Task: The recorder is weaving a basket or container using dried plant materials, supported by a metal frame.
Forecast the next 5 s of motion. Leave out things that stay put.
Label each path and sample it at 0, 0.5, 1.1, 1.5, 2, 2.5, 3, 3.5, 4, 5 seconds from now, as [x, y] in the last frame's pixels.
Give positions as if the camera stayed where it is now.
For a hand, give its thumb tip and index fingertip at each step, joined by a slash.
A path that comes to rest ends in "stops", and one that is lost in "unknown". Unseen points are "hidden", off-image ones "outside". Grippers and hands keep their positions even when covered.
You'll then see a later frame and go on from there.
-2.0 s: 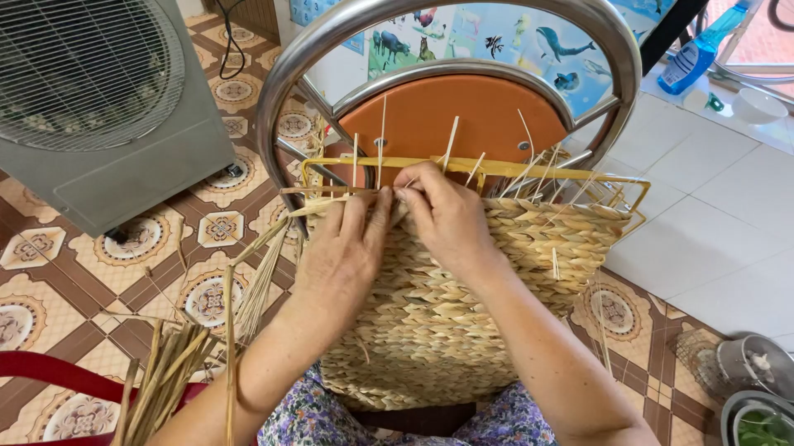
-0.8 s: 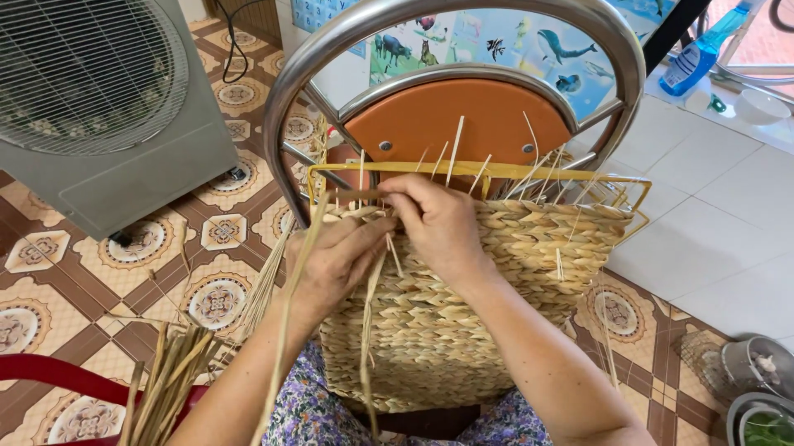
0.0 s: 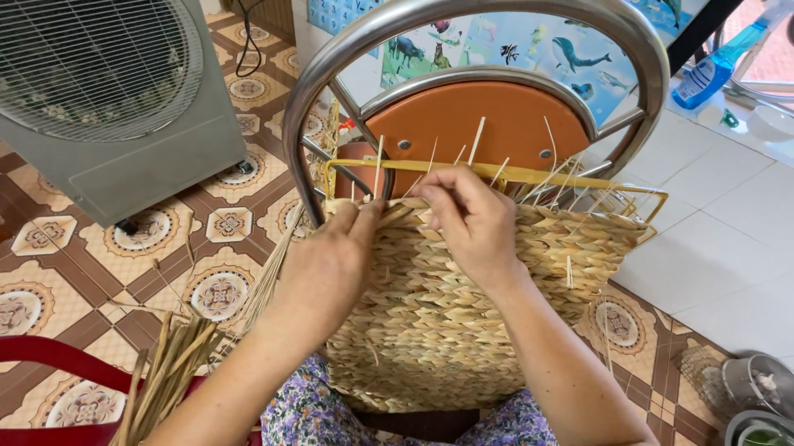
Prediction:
long dried water hyacinth strand: [347, 208] [259, 221] [328, 255] [246, 242] [254, 219] [333, 213] [348, 212] stops
long dried water hyacinth strand: [362, 255] [354, 221] [346, 278] [350, 294] stops
left hand: [358, 248]/[371, 187] [395, 257]/[372, 235] [373, 212]/[373, 192] [360, 209]/[350, 181] [341, 206]/[338, 197] [334, 213]/[324, 213] stops
right hand: [427, 187]/[423, 182] [390, 195]/[394, 188] [399, 188]/[398, 174] [388, 199]/[374, 186] [386, 197]/[383, 168] [609, 315]/[609, 310] [573, 318]/[571, 313] [569, 340]/[563, 334] [555, 346]/[545, 340] [548, 352]/[552, 343]

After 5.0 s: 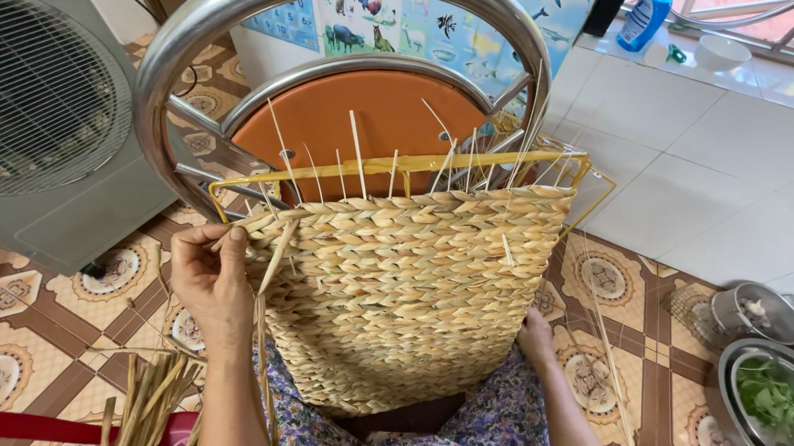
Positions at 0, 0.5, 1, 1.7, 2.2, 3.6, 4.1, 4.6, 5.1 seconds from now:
black metal scissors: hidden [732, 257] [394, 332] [423, 315] [427, 309] [422, 307] [424, 306] [421, 302] [422, 295]
long dried water hyacinth strand: [248, 228] [257, 227] [207, 291] stops
left hand: [235, 231]/[223, 234] [233, 231]/[214, 236] [407, 337]/[399, 302] [302, 152]/[290, 140] [286, 146]/[276, 152] [308, 182]/[281, 153] [296, 170]/[281, 170] [282, 143]/[267, 147] [237, 162]/[239, 166]
right hand: [516, 320]/[519, 309] [693, 331]/[692, 337] [439, 372]/[434, 368] [424, 340]/[427, 291] [423, 343]/[431, 292] [424, 336]/[430, 289] [427, 333]/[429, 289] [425, 336]/[429, 289] [422, 332]/[430, 281]

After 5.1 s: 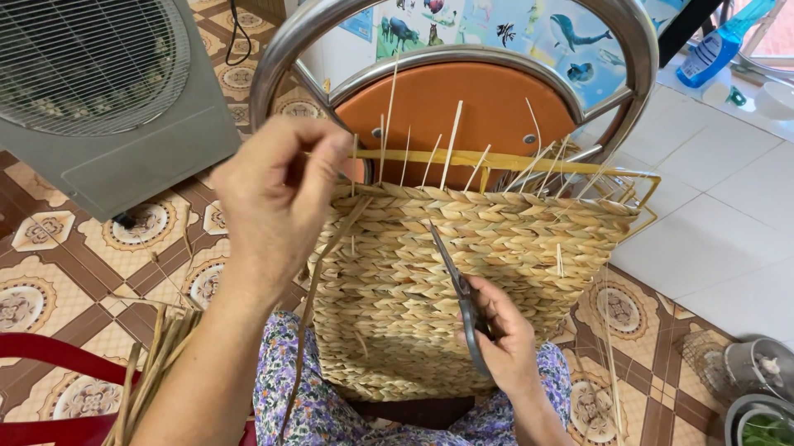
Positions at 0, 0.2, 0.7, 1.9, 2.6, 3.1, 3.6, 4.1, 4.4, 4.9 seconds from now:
black metal scissors: [463, 295] [458, 286] [466, 257] [450, 256] [610, 299] hidden hidden hidden hidden hidden
thin pale splint: hidden hidden [380, 152] [368, 149] [245, 147] [329, 206] [349, 207] [347, 206] [329, 211] [330, 195]
left hand: [336, 135]/[337, 139] [384, 162]/[371, 141] [375, 141]/[365, 131] [343, 103]/[340, 115] [203, 108]/[232, 131] [313, 147]/[324, 162] [317, 153]/[321, 165] [314, 152]/[320, 166] [282, 165]/[293, 171] [310, 168]/[324, 175]
right hand: [457, 331]/[472, 282] [454, 321]/[469, 270] [474, 296]/[484, 245] [458, 297]/[466, 248] [608, 289]/[618, 284] [501, 301]/[504, 285] [531, 315]/[527, 302] [554, 311]/[540, 297] [606, 313]/[601, 313] [371, 245]/[368, 232]

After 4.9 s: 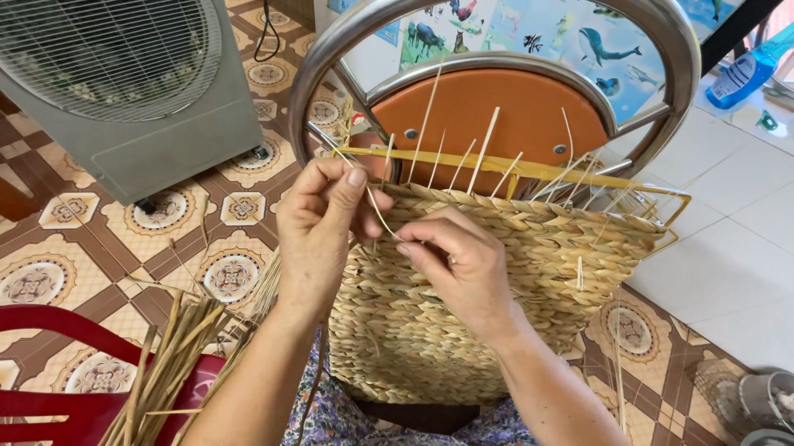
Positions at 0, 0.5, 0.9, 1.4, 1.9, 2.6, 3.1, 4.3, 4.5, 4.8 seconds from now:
thin pale splint: [370, 198] [387, 250] [380, 247] [375, 228] [375, 245] [370, 185] hidden hidden hidden hidden
long dried water hyacinth strand: hidden hidden hidden hidden hidden [351, 197] hidden [105, 207] [207, 173] [188, 173]
long dried water hyacinth strand: [321, 347] [321, 347] [321, 347] [321, 347] [321, 347] [321, 347] [281, 360] [275, 269] [341, 197] [321, 302]
left hand: [355, 171]/[366, 178] [380, 236]/[388, 235] [376, 226]/[389, 222] [367, 221]/[374, 213] [367, 237]/[372, 229] [351, 211]/[339, 187] [330, 239]/[351, 180] [301, 149]/[294, 145] [334, 203]/[315, 195] [350, 187]/[347, 174]
right hand: [403, 249]/[401, 236] [395, 290]/[393, 286] [402, 281]/[392, 288] [377, 254]/[388, 211] [373, 253]/[374, 241] [375, 180]/[378, 172] [387, 182]/[386, 174] [359, 193]/[363, 184] [365, 187]/[370, 182] [367, 181]/[371, 179]

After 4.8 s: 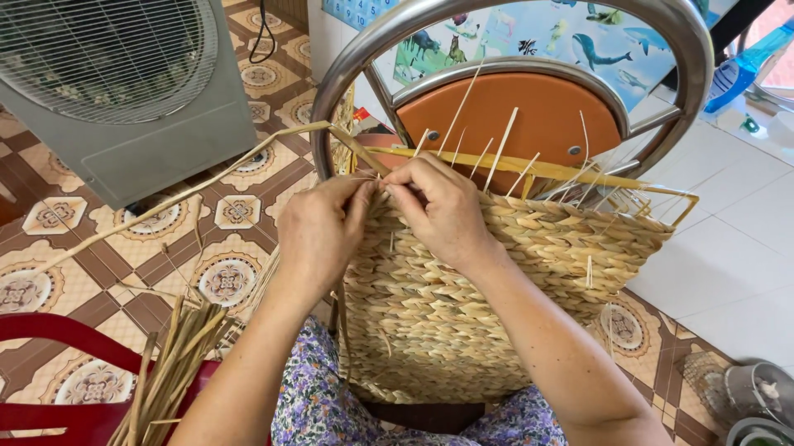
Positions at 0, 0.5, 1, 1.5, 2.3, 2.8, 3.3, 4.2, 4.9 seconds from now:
thin pale splint: hidden hidden [396, 171] [390, 166] [388, 156] stops
long dried water hyacinth strand: [223, 173] [298, 145] [293, 179] [287, 212] [294, 206] [249, 204] [204, 201] [468, 220] [433, 161]
long dried water hyacinth strand: [341, 304] [350, 278] [350, 278] [320, 354] [294, 376] [279, 341] [340, 189] [322, 275] [322, 275]
left hand: [372, 190]/[367, 176] [363, 195]/[352, 164] [361, 196]/[346, 185] [372, 229]/[355, 229] [366, 226]/[371, 179] [354, 198]/[358, 181] [361, 214]/[336, 202] [352, 169]/[365, 158] [318, 163]/[335, 163]
right hand: [389, 184]/[393, 182] [385, 188]/[393, 182] [394, 177]/[391, 170] [388, 177]/[394, 186] [385, 161]/[389, 169] [396, 175]/[388, 166] [362, 177]/[365, 167] [368, 197]/[371, 185] [435, 197]/[420, 192]

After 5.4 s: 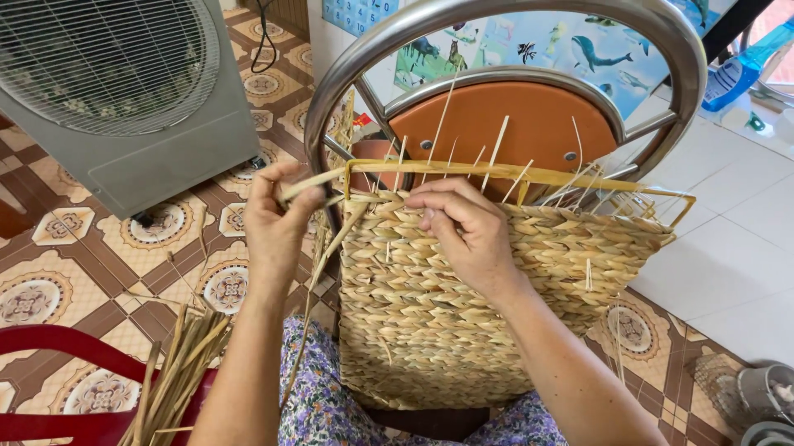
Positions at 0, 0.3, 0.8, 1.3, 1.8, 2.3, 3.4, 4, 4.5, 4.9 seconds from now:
long dried water hyacinth strand: [372, 168] [230, 179] [146, 243] [232, 280] [187, 237] [238, 184] [232, 229] [230, 224] [259, 251] [291, 270]
long dried water hyacinth strand: [314, 279] [314, 279] [314, 279] [314, 279] [209, 271] [229, 201] [315, 187] [377, 208] [327, 189] [397, 244]
left hand: [291, 177]/[303, 181] [152, 168]/[178, 165] [196, 287]/[215, 297] [369, 262]/[330, 223] [343, 210]/[345, 207] [349, 187]/[345, 180] [347, 186]/[371, 192] [337, 190]/[362, 205] [343, 193]/[357, 202] [349, 193]/[351, 187]
right hand: [432, 209]/[413, 207] [428, 208]/[411, 202] [326, 193]/[341, 194] [330, 194]/[344, 193] [343, 189]/[340, 176] [342, 179]/[344, 179] [360, 198]/[374, 170] [368, 211]/[368, 200] [373, 227]/[374, 202] [405, 281]/[397, 258]

